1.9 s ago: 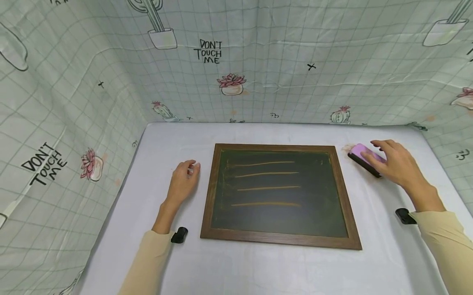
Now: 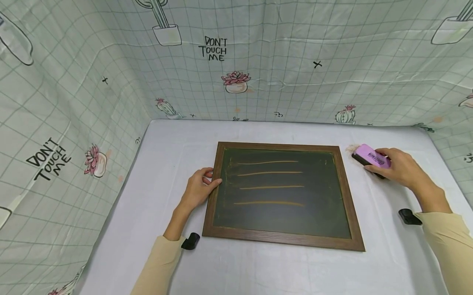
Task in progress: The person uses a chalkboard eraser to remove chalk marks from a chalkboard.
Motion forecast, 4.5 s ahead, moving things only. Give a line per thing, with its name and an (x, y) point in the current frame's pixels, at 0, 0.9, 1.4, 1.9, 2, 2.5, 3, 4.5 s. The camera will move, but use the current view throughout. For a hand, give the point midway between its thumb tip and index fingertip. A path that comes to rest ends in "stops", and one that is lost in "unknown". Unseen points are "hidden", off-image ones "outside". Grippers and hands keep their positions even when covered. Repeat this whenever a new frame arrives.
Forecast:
purple chalkboard eraser: (372, 159) (370, 155) (363, 155) (353, 155) (350, 155) (339, 154) (328, 156) (311, 158)
right hand: (371, 160) (369, 157) (362, 157) (351, 158) (349, 157) (336, 157) (325, 157) (308, 159)

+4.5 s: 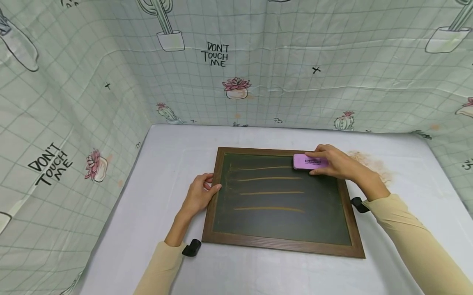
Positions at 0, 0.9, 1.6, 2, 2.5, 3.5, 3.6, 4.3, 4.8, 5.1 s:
purple chalkboard eraser: (311, 162) (303, 161) (294, 161) (287, 161) (278, 162) (260, 164) (259, 164) (247, 166) (253, 166) (257, 166)
right hand: (308, 164) (300, 163) (292, 162) (285, 162) (277, 164) (258, 166) (256, 166) (246, 167) (252, 167) (256, 167)

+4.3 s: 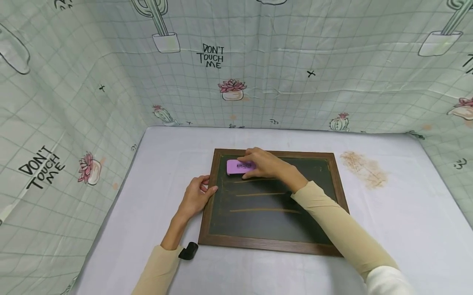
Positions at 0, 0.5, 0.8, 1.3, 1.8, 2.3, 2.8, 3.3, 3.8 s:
purple chalkboard eraser: (243, 167) (249, 167) (253, 167) (262, 165) (270, 165) (278, 165) (286, 165) (297, 164) (306, 165)
right hand: (242, 168) (248, 169) (253, 168) (261, 167) (269, 166) (277, 166) (286, 166) (295, 166) (305, 167)

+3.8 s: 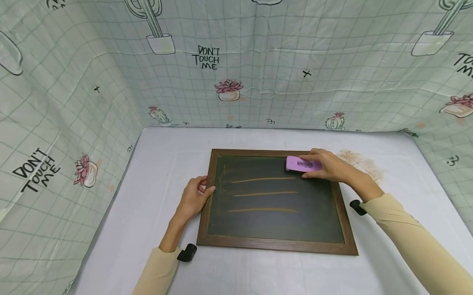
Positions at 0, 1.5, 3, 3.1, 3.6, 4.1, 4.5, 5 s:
purple chalkboard eraser: (303, 165) (308, 176) (290, 174) (288, 174) (283, 173) (275, 173) (268, 174) (259, 175)
right hand: (301, 167) (307, 177) (289, 175) (288, 175) (281, 175) (274, 175) (267, 176) (259, 177)

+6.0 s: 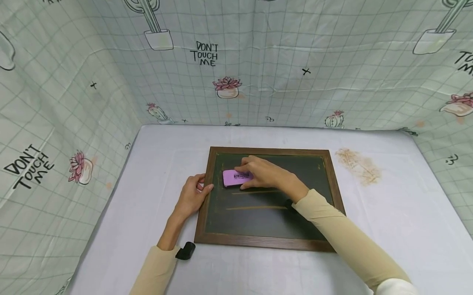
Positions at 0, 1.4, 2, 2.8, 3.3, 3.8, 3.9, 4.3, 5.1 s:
purple chalkboard eraser: (239, 177) (260, 176) (274, 174) (292, 172) (298, 172) (305, 176) (306, 176) (310, 182) (304, 191)
right hand: (240, 179) (260, 177) (273, 176) (291, 175) (297, 175) (304, 178) (305, 179) (309, 183) (303, 193)

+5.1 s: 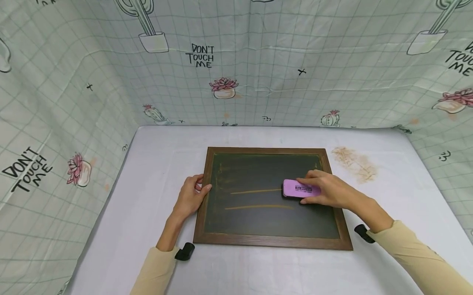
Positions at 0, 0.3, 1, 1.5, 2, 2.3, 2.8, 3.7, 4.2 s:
purple chalkboard eraser: (302, 189) (300, 189) (292, 187) (286, 187) (278, 186) (274, 187) (268, 187) (255, 189) (246, 190)
right hand: (301, 191) (299, 191) (291, 189) (285, 188) (277, 187) (274, 188) (268, 189) (254, 191) (246, 193)

